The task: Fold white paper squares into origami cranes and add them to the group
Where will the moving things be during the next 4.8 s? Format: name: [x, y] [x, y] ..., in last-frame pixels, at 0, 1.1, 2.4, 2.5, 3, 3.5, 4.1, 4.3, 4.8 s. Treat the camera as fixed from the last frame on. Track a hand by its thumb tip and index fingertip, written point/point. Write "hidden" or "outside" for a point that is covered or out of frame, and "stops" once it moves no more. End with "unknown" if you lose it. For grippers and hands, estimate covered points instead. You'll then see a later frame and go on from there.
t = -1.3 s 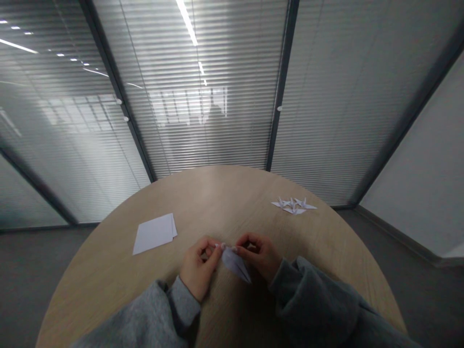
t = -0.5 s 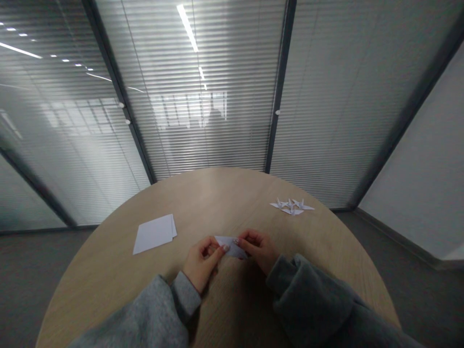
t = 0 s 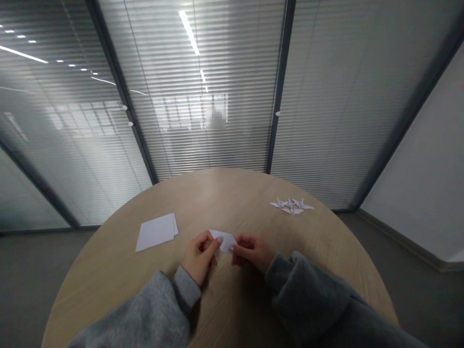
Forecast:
left hand: [224, 237]/[217, 249] [217, 231]/[217, 259] [217, 230]/[217, 249] [218, 231]/[218, 250] [222, 235]/[224, 251] [230, 249]/[229, 258] [229, 247]/[228, 258] [229, 246]/[229, 255] [229, 243]/[227, 251]
right hand: [229, 246]/[230, 250] [230, 242]/[234, 252] [234, 234]/[237, 243] [233, 238]/[235, 243] [231, 241]/[235, 246] [231, 242]/[237, 245] [233, 236]/[238, 245] [231, 238]/[237, 245] [233, 235]/[238, 247]

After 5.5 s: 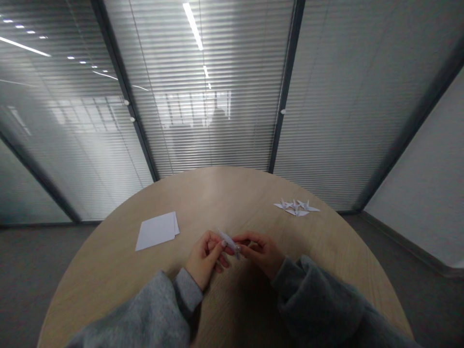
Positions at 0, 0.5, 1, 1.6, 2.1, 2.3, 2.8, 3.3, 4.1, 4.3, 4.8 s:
left hand: [229, 240]/[222, 246] [233, 244]/[230, 249] [232, 246]/[229, 244] [233, 249]/[234, 254] [228, 240]/[227, 245] [231, 242]/[229, 247] [234, 250]/[231, 249] [231, 244]/[229, 238] [229, 239]/[229, 246] [229, 239]/[227, 249] [226, 236]/[225, 246]
right hand: [233, 247]/[229, 243] [231, 254]/[230, 242] [233, 251]/[235, 240] [233, 248]/[238, 241] [235, 245]/[239, 243] [234, 246]/[239, 247] [235, 242]/[241, 244] [241, 236]/[243, 238] [240, 237]/[240, 240] [240, 238]/[239, 241] [240, 241]/[237, 229]

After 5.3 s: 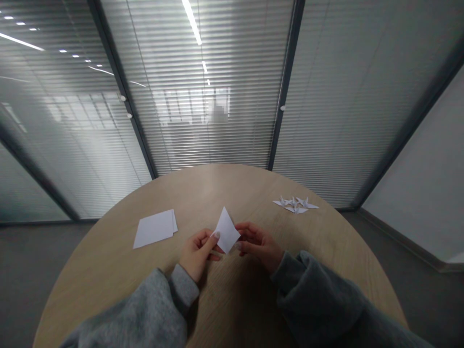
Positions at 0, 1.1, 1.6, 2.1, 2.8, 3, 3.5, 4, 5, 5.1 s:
partly folded white paper: [226, 231] [232, 236] [228, 237] [227, 238] [230, 239] [230, 239] [230, 241] [231, 242] stops
left hand: [224, 233]/[221, 243] [230, 238]/[225, 249] [228, 237]/[230, 243] [230, 249]/[224, 230] [230, 252]/[234, 249] [228, 249]/[233, 247] [222, 247]/[224, 226] [221, 247]/[226, 244] [229, 245]/[230, 243] [230, 245]/[230, 242]
right hand: [237, 246]/[235, 231] [237, 242]/[234, 216] [235, 240]/[228, 235] [235, 244]/[230, 241] [234, 247]/[229, 243] [235, 244]/[231, 244] [237, 244]/[231, 243] [237, 243]/[233, 240] [236, 238]/[236, 241] [237, 235]/[238, 238]

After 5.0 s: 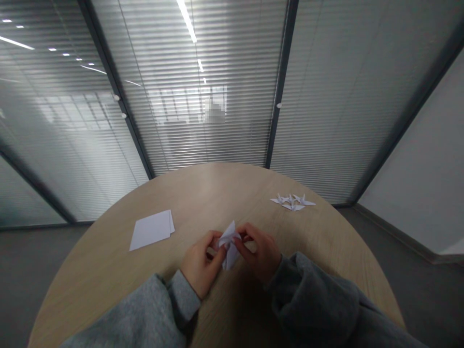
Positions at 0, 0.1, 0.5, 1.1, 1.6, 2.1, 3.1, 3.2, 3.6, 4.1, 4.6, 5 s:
partly folded white paper: [231, 244] [232, 241] [233, 242] [235, 247] [236, 248] [238, 248] [238, 245] [238, 245] [236, 244] [240, 247] [242, 247] [244, 246]
left hand: [227, 245]/[227, 242] [228, 245]/[227, 242] [231, 250]/[233, 250] [233, 252]/[235, 255] [228, 243]/[238, 254] [234, 247]/[237, 266] [237, 248]/[238, 264] [236, 249]/[237, 264] [232, 245]/[235, 260] [234, 252]/[237, 266] [237, 253]/[240, 274] [240, 258]/[239, 277]

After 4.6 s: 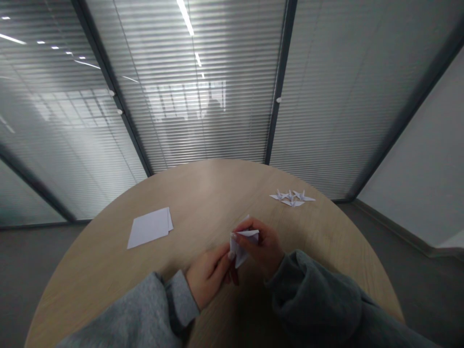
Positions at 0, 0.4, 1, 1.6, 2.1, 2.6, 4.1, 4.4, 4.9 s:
partly folded white paper: [241, 244] [242, 242] [242, 243] [241, 243] [240, 245] [241, 247] [235, 251] [237, 255] [237, 258]
left hand: [235, 250]/[239, 271] [238, 255]/[238, 273] [238, 254]/[240, 273] [236, 251]/[237, 273] [236, 250]/[235, 276] [237, 252]/[236, 277] [233, 245]/[233, 261] [232, 248]/[232, 264] [233, 249]/[228, 268]
right hand: [232, 235]/[236, 235] [234, 231]/[237, 233] [235, 232]/[238, 235] [231, 238]/[236, 235] [229, 242]/[234, 236] [229, 241]/[235, 240] [232, 239]/[232, 246] [233, 236]/[232, 242] [235, 236]/[232, 239]

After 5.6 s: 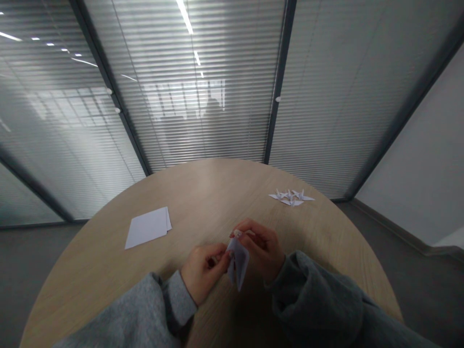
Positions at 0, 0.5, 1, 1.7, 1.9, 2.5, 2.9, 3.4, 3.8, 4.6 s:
partly folded white paper: [238, 261] [226, 240] [223, 238] [223, 238] [223, 240] [223, 240] [219, 237] [217, 235] [214, 232] [224, 239]
left hand: [233, 252]/[227, 270] [224, 236]/[222, 254] [225, 236]/[218, 247] [225, 237]/[221, 247] [224, 236]/[221, 247] [228, 243]/[224, 248] [224, 238]/[221, 245] [222, 235]/[218, 243] [218, 232]/[214, 240] [224, 240]/[217, 251]
right hand: [237, 232]/[234, 239] [235, 227]/[234, 227] [232, 230]/[232, 238] [230, 235]/[233, 239] [231, 236]/[234, 240] [231, 236]/[235, 241] [227, 240]/[232, 242] [225, 243]/[230, 246] [223, 247]/[227, 251] [229, 238]/[233, 239]

